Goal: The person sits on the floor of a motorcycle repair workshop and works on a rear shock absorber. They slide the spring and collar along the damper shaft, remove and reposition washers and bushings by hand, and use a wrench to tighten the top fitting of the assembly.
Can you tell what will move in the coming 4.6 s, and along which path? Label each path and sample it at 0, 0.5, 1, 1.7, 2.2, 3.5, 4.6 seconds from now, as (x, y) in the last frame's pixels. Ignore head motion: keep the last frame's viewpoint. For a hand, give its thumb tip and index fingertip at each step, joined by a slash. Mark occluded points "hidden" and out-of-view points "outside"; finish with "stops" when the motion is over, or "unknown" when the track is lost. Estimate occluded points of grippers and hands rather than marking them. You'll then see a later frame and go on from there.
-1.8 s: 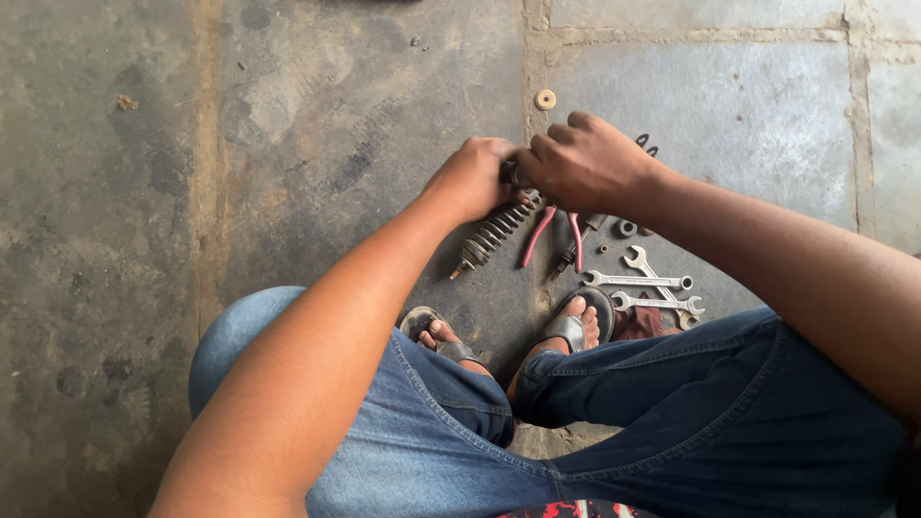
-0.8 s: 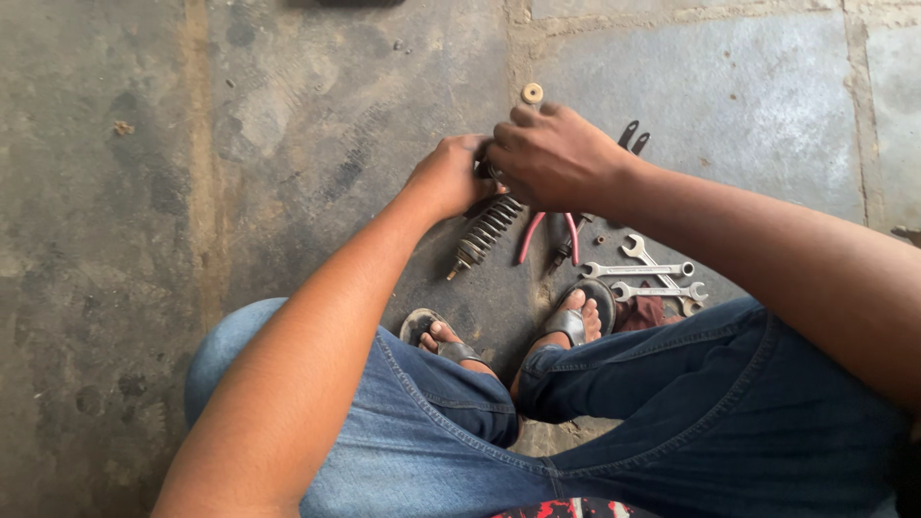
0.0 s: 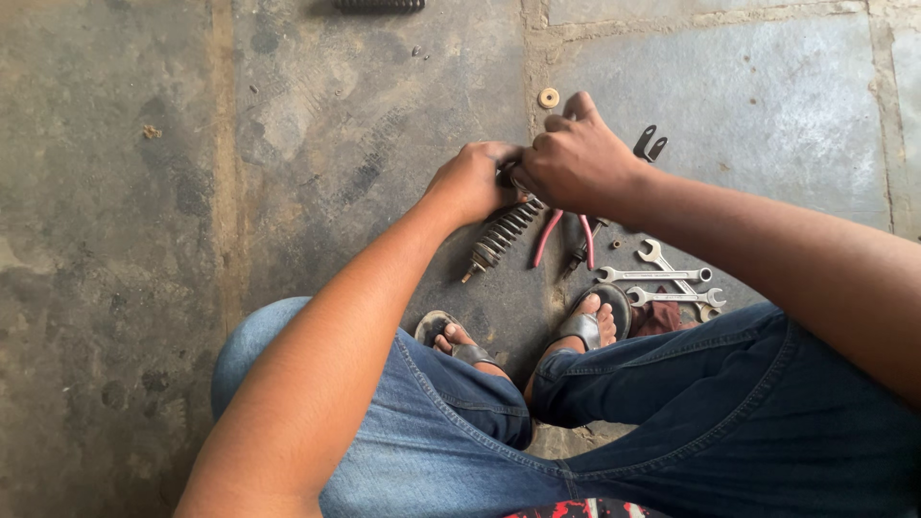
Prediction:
right hand: (519, 174)/(552, 177) (518, 179)/(540, 160) (528, 190)/(539, 155) (528, 176)/(553, 169) (539, 177)/(529, 151) (547, 176)/(536, 156) (554, 174)/(533, 149)

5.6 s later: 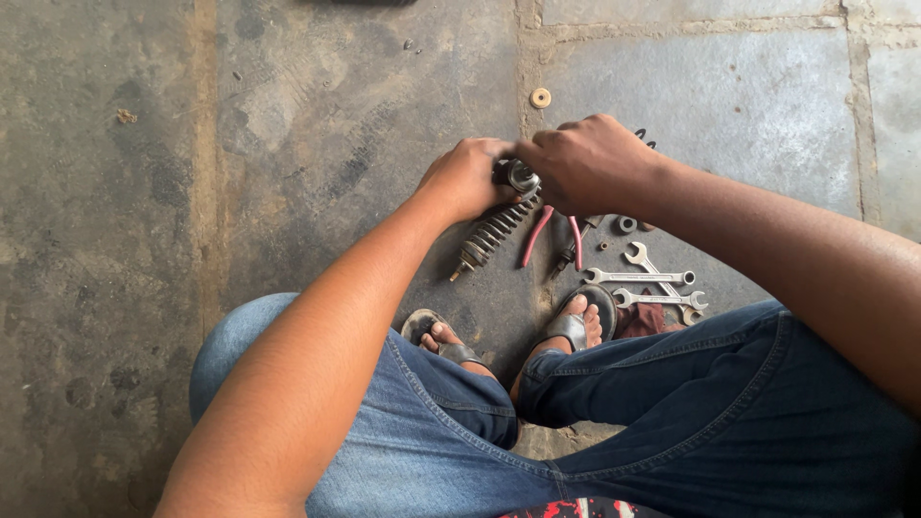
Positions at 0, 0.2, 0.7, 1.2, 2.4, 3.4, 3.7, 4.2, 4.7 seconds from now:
left hand: (517, 200)/(519, 155) (513, 197)/(514, 154) (513, 198)/(513, 159) (515, 200)/(518, 143) (518, 209)/(510, 175) (507, 208)/(504, 180) (509, 205)/(507, 180) (503, 202)/(501, 182) (510, 205)/(505, 167)
right hand: (550, 179)/(530, 150) (541, 168)/(524, 146) (524, 170)/(535, 159) (521, 190)/(528, 170) (512, 192)/(522, 175) (501, 192)/(524, 172) (503, 198)/(515, 184) (515, 195)/(517, 177) (504, 184)/(517, 156)

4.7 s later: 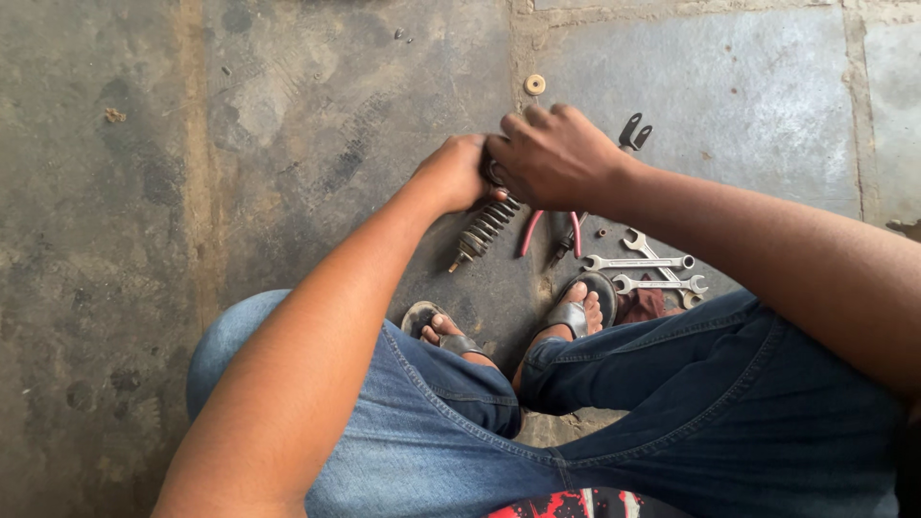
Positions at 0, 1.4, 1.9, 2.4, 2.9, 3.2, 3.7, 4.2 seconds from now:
right hand: (500, 173)/(512, 144) (502, 168)/(527, 176) (502, 170)/(525, 171) (492, 165)/(522, 169) (492, 176)/(512, 160) (488, 184)/(509, 156) (492, 167)/(516, 167) (492, 162)/(514, 155)

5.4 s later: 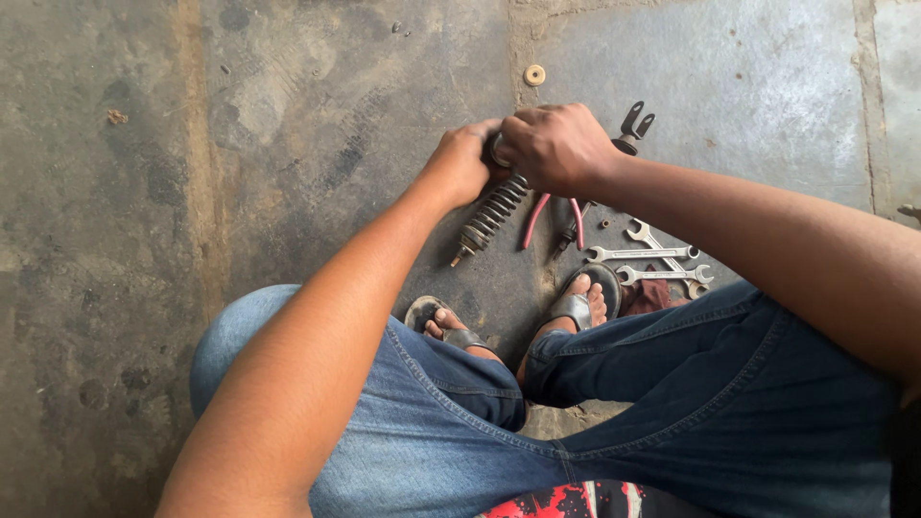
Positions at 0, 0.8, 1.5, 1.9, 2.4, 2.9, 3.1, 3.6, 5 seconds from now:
black shock absorber with silver top cap: (495, 152) (492, 167) (493, 151) (489, 153) (502, 149) (479, 165) (477, 161) (530, 123) (474, 220)
red-handled pliers: (557, 201) (557, 201) (557, 201) (557, 201) (471, 187) (556, 90) outside hidden hidden
left hand: (503, 169)/(509, 132) (498, 183)/(508, 150) (494, 163)/(502, 129) (501, 162)/(501, 120) (511, 172)/(506, 108) (495, 189)/(487, 127) (495, 186)/(487, 130) (557, 122)/(558, 86) (524, 230)/(532, 192)
right hand: (497, 147)/(512, 140) (496, 170)/(513, 159) (487, 149)/(506, 133) (566, 187)/(576, 185) (553, 190)/(550, 164) (620, 99)/(626, 105) outside outside/(742, 41) (651, 94)/outside

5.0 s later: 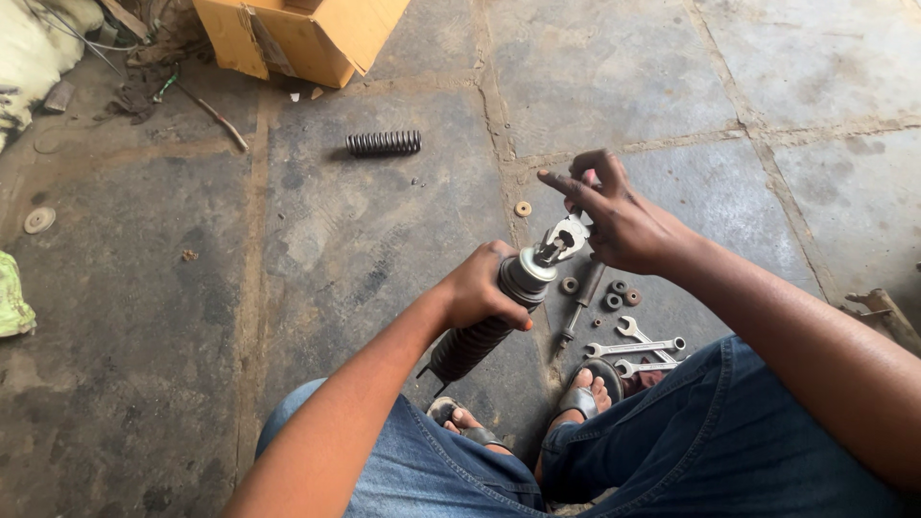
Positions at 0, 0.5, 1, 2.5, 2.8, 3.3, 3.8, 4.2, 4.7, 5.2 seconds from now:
black shock absorber with silver top cap: (486, 319) (486, 329) (491, 268) (489, 284) (499, 299) (466, 272) (471, 265) (485, 288) (447, 268) (460, 270)
red-handled pliers: (578, 216) (562, 238) (572, 249) (573, 232) (578, 245) (579, 235) (563, 241) (581, 230) (565, 251) (564, 249)
left hand: (525, 324)/(528, 296) (523, 338)/(523, 281) (523, 273)/(505, 267) (521, 305)/(505, 282) (527, 331)/(515, 296) (513, 266)/(496, 258) (524, 245)/(514, 203) (528, 298)/(540, 253) (505, 249)/(501, 225) (514, 255)/(507, 220)
right hand: (604, 225)/(539, 172) (584, 240)/(524, 203) (584, 278)/(581, 247) (564, 232)/(544, 209) (566, 237)/(555, 219) (587, 230)/(569, 216) (577, 268)/(557, 231) (575, 231)/(557, 211) (571, 277)/(570, 247) (573, 277)/(565, 250)

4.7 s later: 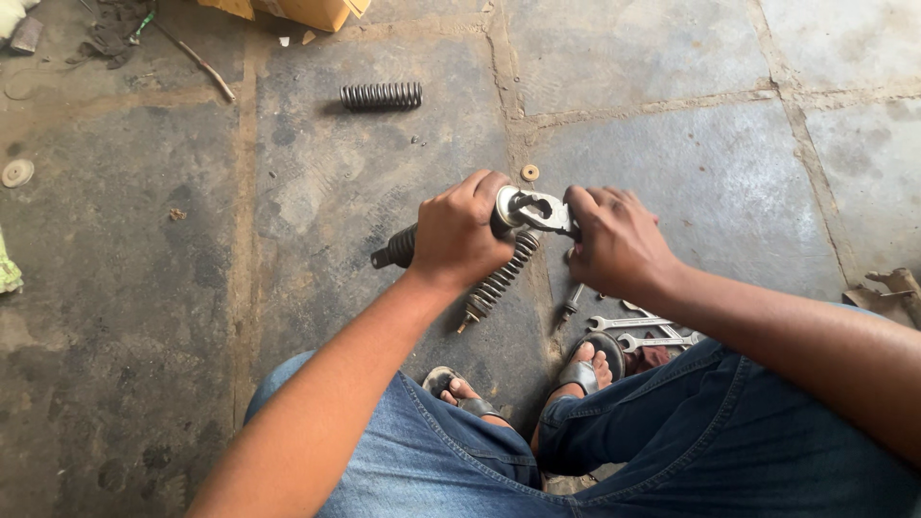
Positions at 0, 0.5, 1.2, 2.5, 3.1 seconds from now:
black shock absorber with silver top cap: (446, 235) (460, 238) (491, 296) (500, 279) (464, 256)
left hand: (509, 215)/(505, 189) (519, 223)/(512, 184) (536, 298)/(543, 255) (524, 293)/(531, 265) (514, 259)/(521, 231)
right hand: (578, 248)/(579, 216) (580, 247)/(574, 218) (584, 223)/(562, 204) (573, 228)/(562, 211) (586, 242)/(577, 216)

